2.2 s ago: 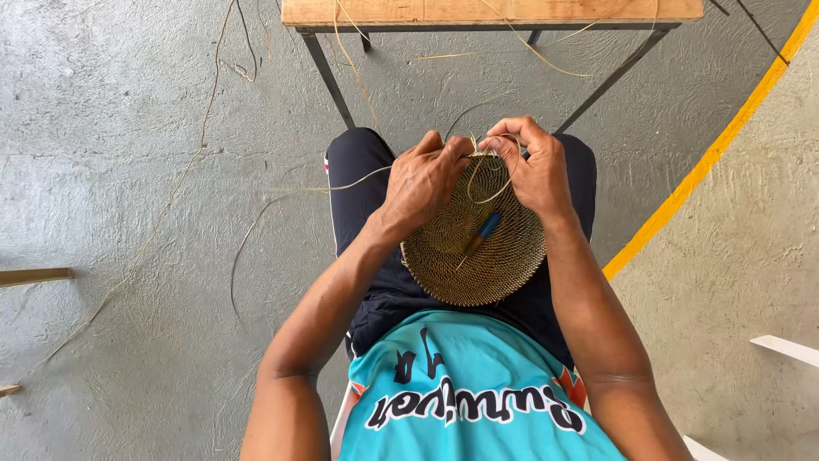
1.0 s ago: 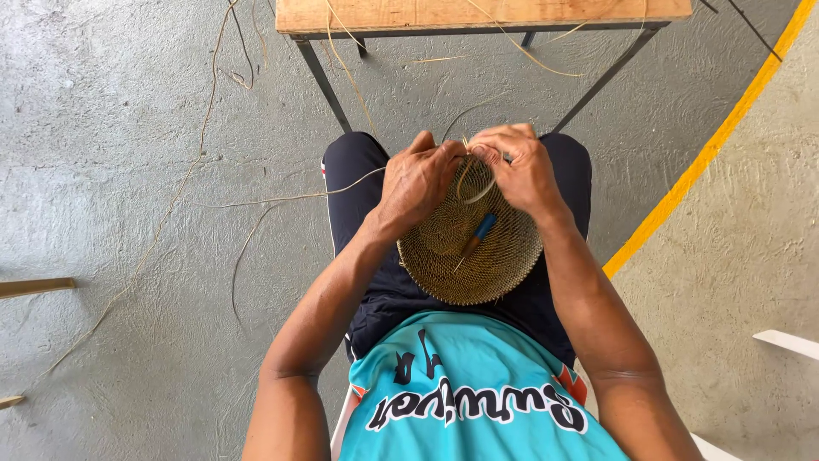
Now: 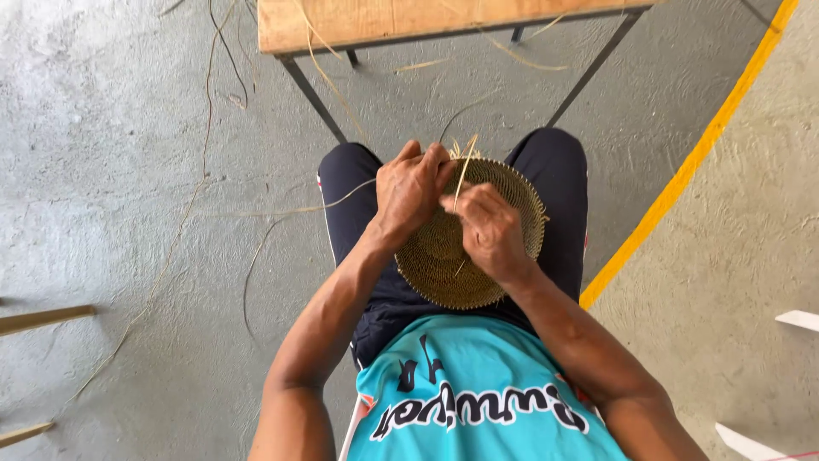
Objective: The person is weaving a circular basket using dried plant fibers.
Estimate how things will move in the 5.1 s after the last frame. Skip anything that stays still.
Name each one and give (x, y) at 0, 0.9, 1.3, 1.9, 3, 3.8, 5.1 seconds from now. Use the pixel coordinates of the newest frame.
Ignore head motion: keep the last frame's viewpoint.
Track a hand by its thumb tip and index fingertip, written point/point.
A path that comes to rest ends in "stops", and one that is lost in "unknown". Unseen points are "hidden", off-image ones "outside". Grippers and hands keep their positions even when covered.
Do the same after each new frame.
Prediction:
round woven basket: (468, 233) (456, 245) (456, 243) (456, 243) (462, 237) (464, 230) (461, 241)
short looped fiber strand: (463, 173) (483, 238) (477, 237) (478, 226) (492, 92) (458, 172) (470, 156)
long fiber strand: (314, 209) (224, 267) (296, 206) (284, 241) (293, 195) (306, 197) (292, 209)
left hand: (453, 163)/(438, 162) (445, 198)/(419, 192) (449, 178)/(438, 169) (458, 187)/(437, 181) (445, 169)/(475, 150) (452, 166)/(473, 142) (459, 174)/(474, 156)
right hand: (458, 209)/(444, 200) (482, 180)/(492, 175) (480, 181)/(488, 176) (477, 174)/(486, 171) (476, 140)/(482, 134) (438, 242)/(431, 243) (480, 135)/(470, 120)

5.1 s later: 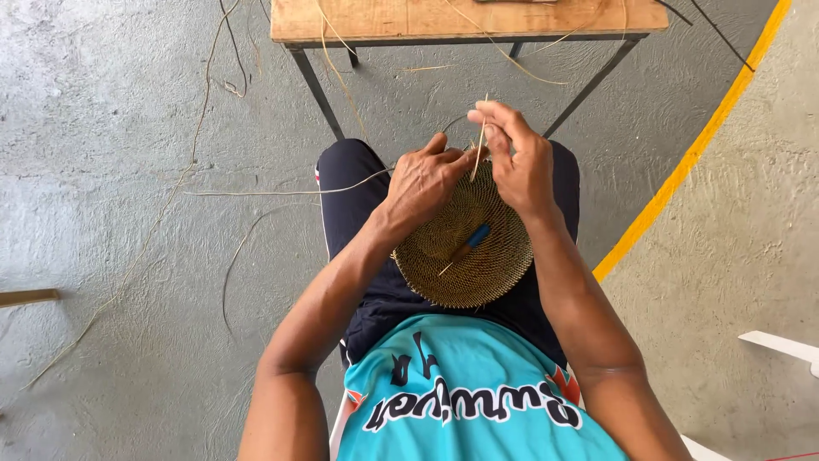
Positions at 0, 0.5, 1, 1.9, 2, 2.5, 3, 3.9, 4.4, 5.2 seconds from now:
short looped fiber strand: (480, 147) (493, 160) (489, 167) (488, 173) (488, 174) (482, 169) (489, 173) (485, 153) (472, 179) (505, 78)
left hand: (465, 167)/(481, 149) (460, 160)/(470, 139) (462, 160)/(469, 141) (463, 163)/(471, 141) (464, 160)/(471, 140) (461, 157)/(465, 141) (464, 158)/(467, 145) (465, 155)/(461, 150) (462, 155)/(457, 152) (454, 161)/(473, 141)
right hand: (491, 127)/(482, 111) (499, 126)/(500, 124) (484, 140)/(487, 138) (486, 141)/(493, 137) (481, 146)/(490, 139) (474, 149)/(479, 130) (476, 151)/(478, 131) (478, 181)/(478, 178) (474, 215)/(459, 213) (478, 128)/(484, 128)

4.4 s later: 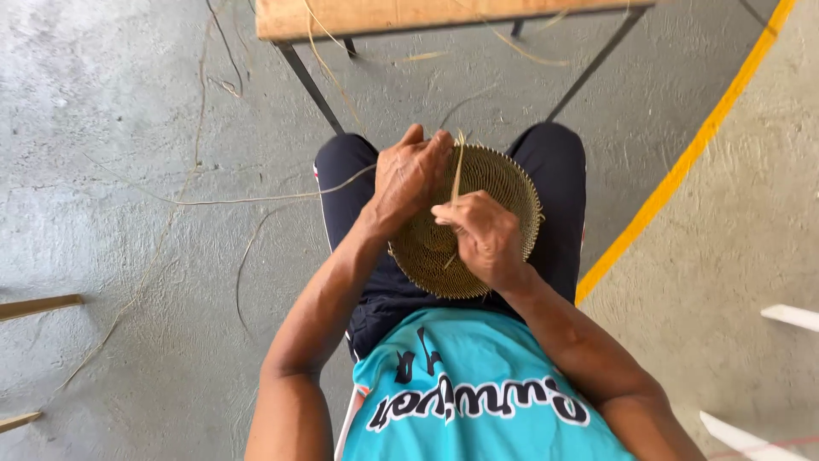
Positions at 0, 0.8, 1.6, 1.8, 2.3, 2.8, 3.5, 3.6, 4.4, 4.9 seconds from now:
round woven basket: (463, 222) (457, 221) (460, 213) (462, 219) (458, 212) (456, 225) (455, 227) (457, 228) (456, 229) (454, 236)
short looped fiber strand: (457, 173) (486, 65) (455, 110) (462, 103) (444, 199) (469, 187) (469, 190) (469, 192) (478, 192) (473, 198)
long fiber strand: (262, 199) (285, 200) (249, 205) (261, 204) (248, 218) (283, 208) (269, 216) (257, 219) (270, 192) (272, 187)
left hand: (447, 148)/(442, 145) (439, 154)/(458, 132) (440, 141)/(453, 120) (443, 153)/(458, 124) (430, 144)/(443, 120) (436, 156)/(445, 121) (440, 157)/(448, 124) (441, 157)/(447, 123) (444, 165)/(463, 126) (446, 176)/(437, 167)
right hand: (461, 210)/(445, 208) (462, 119)/(468, 118) (448, 189)/(451, 190) (443, 172)/(448, 154) (460, 273)/(451, 266) (469, 119)/(468, 117) (457, 133)/(458, 128) (455, 135)/(457, 131) (465, 145)/(469, 151) (468, 164)/(475, 161)

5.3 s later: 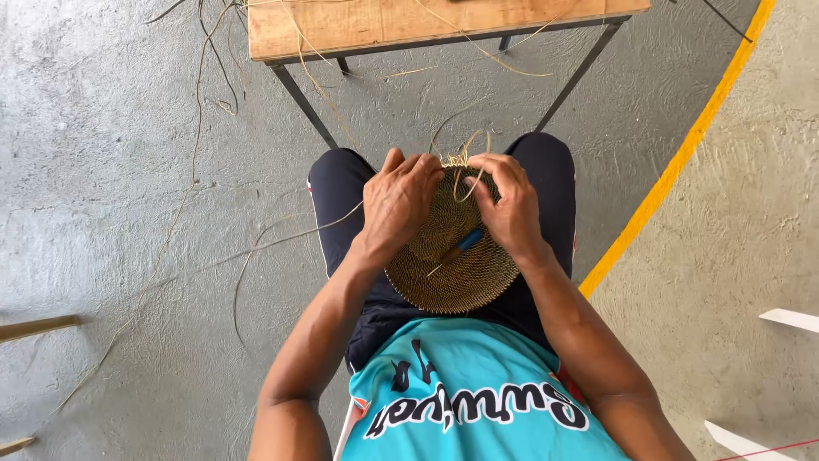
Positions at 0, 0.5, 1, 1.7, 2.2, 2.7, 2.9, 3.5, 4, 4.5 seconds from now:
short looped fiber strand: (466, 196) (473, 194) (488, 95) (448, 189) (461, 210) (467, 188) (466, 191) (468, 187) (468, 194) (468, 195)
long fiber strand: (262, 246) (222, 245) (280, 217) (272, 222) (242, 229) (264, 225) (264, 227) (247, 226) (240, 234) (244, 224)
left hand: (441, 174)/(434, 170) (445, 168)/(437, 166) (443, 169)/(438, 160) (438, 161)/(434, 153) (439, 158)/(429, 158) (438, 165)/(434, 160) (435, 163)/(439, 145) (431, 167)/(419, 162) (432, 168)/(423, 160) (435, 170)/(433, 161)
right hand: (468, 179)/(474, 164) (475, 170)/(482, 155) (456, 167)/(461, 162) (442, 241)/(431, 236) (490, 136)/(487, 127) (466, 125)/(468, 122) (462, 132)/(464, 129) (466, 132)/(463, 130) (457, 143)/(456, 144) (451, 154)/(451, 154)

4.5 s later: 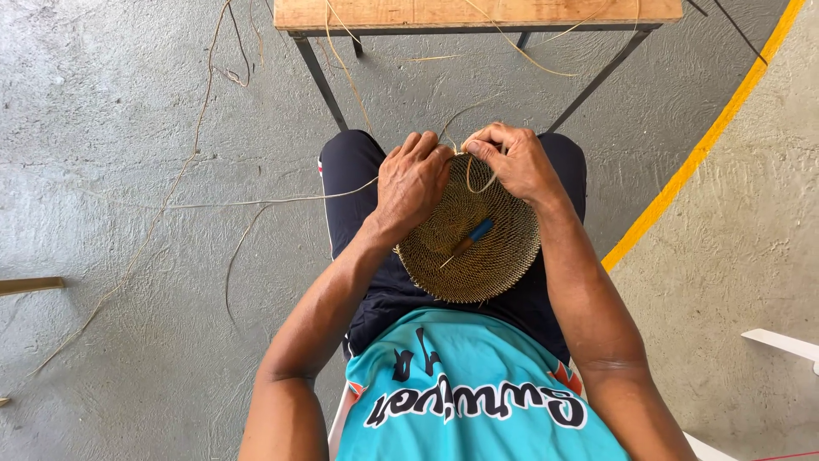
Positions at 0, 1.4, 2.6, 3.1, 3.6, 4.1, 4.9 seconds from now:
short looped fiber strand: (480, 191) (490, 209) (494, 176) (500, 185) (502, 192) stops
long fiber strand: (250, 202) (261, 216) (264, 147) (231, 88) (292, 57) (205, 121) (274, 169)
left hand: (450, 162)/(448, 153) (451, 173)/(450, 156) (468, 163)/(464, 154) (459, 157)/(446, 138) (469, 157)/(452, 127) (467, 172)/(463, 151) (476, 171)/(466, 157)
right hand: (467, 147)/(467, 147) (478, 151)/(473, 150) (492, 157)/(501, 157) (496, 167)/(485, 150) (492, 176)/(484, 164) (493, 172)/(484, 160) (506, 179)/(514, 163)

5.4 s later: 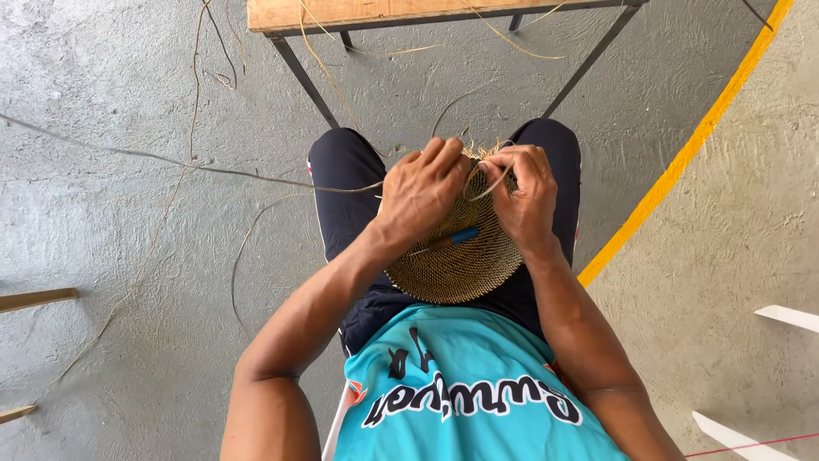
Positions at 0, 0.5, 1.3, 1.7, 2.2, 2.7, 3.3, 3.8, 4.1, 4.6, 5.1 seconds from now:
short looped fiber strand: (488, 191) (478, 172) (481, 205) (474, 184) (495, 95) (453, 179) (470, 214) (474, 176) stops
long fiber strand: (205, 169) (272, 184) (262, 176) (237, 197) (260, 195) (292, 173) (218, 165) (295, 196) (244, 192) (211, 204) (236, 208)
left hand: (467, 179)/(464, 162) (454, 150)/(452, 141) (447, 173)/(443, 161) (431, 163)/(445, 150) (447, 147)/(446, 139) (452, 146)/(448, 133) (442, 146)/(443, 133) (441, 152)/(448, 135) stops
right hand: (481, 162)/(494, 161) (491, 158)/(495, 150) (492, 182)/(493, 167) (481, 178)/(479, 161) (459, 153)/(469, 140) (435, 242)/(434, 239) (508, 145)/(507, 139) (471, 119)/(471, 114) (468, 125)/(468, 122) (471, 123)/(469, 123) (465, 131)/(464, 133)

